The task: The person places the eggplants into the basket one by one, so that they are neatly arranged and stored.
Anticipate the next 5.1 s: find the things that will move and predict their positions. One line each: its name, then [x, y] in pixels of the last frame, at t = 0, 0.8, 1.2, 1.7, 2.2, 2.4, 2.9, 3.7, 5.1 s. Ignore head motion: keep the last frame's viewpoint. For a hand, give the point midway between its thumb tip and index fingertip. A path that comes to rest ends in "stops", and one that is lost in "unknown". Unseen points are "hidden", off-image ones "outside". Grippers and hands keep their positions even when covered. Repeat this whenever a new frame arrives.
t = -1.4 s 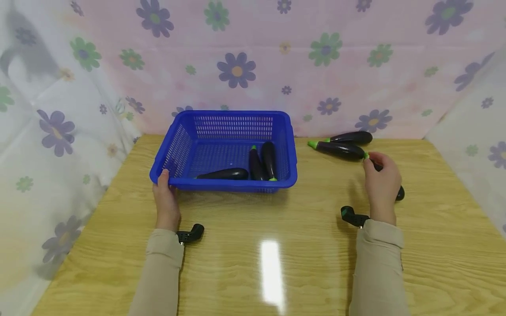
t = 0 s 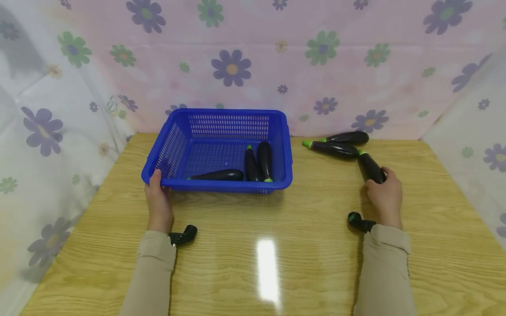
dark purple eggplant with green stem: [372, 169] [376, 153] [365, 145] [338, 143] [327, 141] [322, 140] [298, 142] [278, 151] [256, 161]
right hand: [384, 172] [386, 154] [378, 148] [362, 140] [351, 141] [346, 141] [320, 144] [293, 152] [280, 159]

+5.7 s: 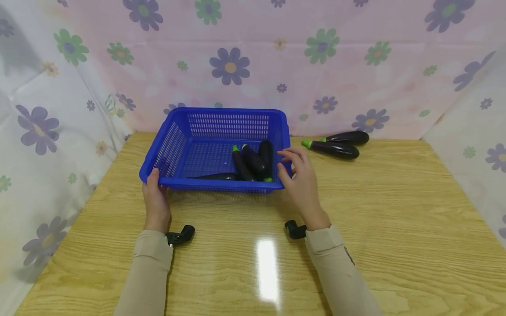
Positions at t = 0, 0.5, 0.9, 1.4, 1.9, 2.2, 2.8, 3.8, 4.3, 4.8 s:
right hand: [284, 159] [300, 157] [326, 160] [346, 163] [357, 158] [362, 155] [360, 152] [353, 155] [353, 154] [359, 151]

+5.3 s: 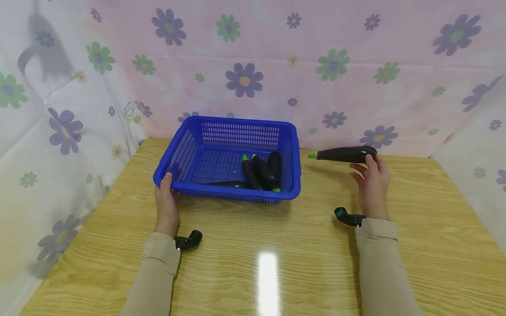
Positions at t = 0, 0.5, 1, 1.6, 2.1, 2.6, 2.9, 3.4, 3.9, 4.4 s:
dark purple eggplant with green stem: [344, 155] [344, 146] [313, 144] [299, 145] [289, 148] [287, 148] [282, 149] [268, 158] stops
right hand: [374, 153] [375, 149] [341, 145] [323, 147] [311, 148] [308, 150] [303, 151] [299, 154] stops

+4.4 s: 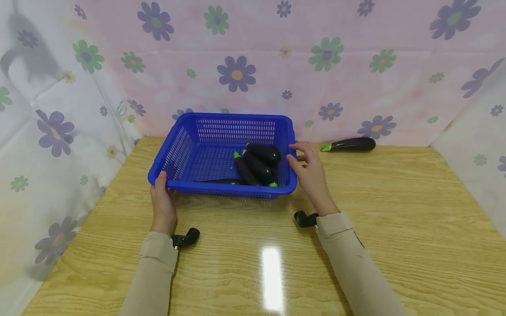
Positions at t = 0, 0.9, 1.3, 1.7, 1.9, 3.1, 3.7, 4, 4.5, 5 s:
dark purple eggplant with green stem: [350, 144] [350, 144] [350, 144] [350, 144] [350, 144] [346, 151] [354, 167] [357, 170] [339, 157] [311, 138]
right hand: [294, 150] [310, 151] [324, 152] [337, 153] [339, 148] [339, 150] [345, 163] [346, 164] [338, 157] [323, 145]

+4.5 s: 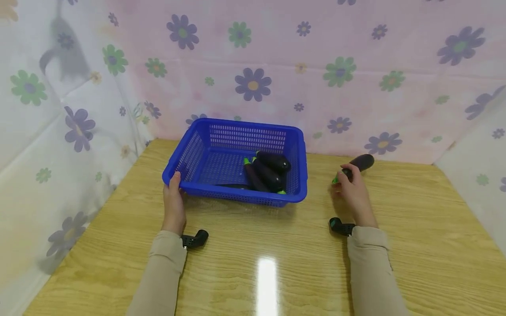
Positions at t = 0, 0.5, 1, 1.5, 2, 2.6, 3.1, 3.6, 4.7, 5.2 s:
dark purple eggplant with green stem: [355, 168] [338, 149] [329, 137] [306, 139] [292, 148] [285, 157] [283, 160] [281, 162] [272, 169] [266, 169]
right hand: [346, 168] [334, 155] [337, 144] [321, 148] [309, 154] [302, 159] [299, 161] [297, 163] [291, 167] [290, 169]

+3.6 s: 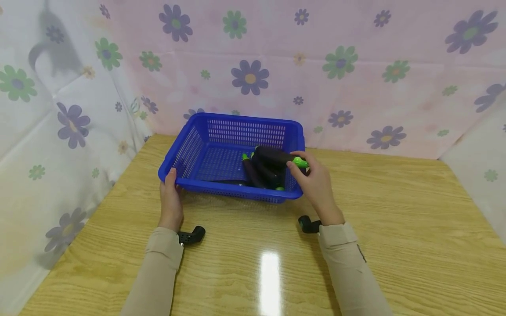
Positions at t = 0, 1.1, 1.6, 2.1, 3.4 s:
dark purple eggplant with green stem: [278, 158] [269, 165] [263, 166] [255, 172] [233, 168]
right hand: [295, 159] [288, 163] [288, 165] [285, 171] [289, 171]

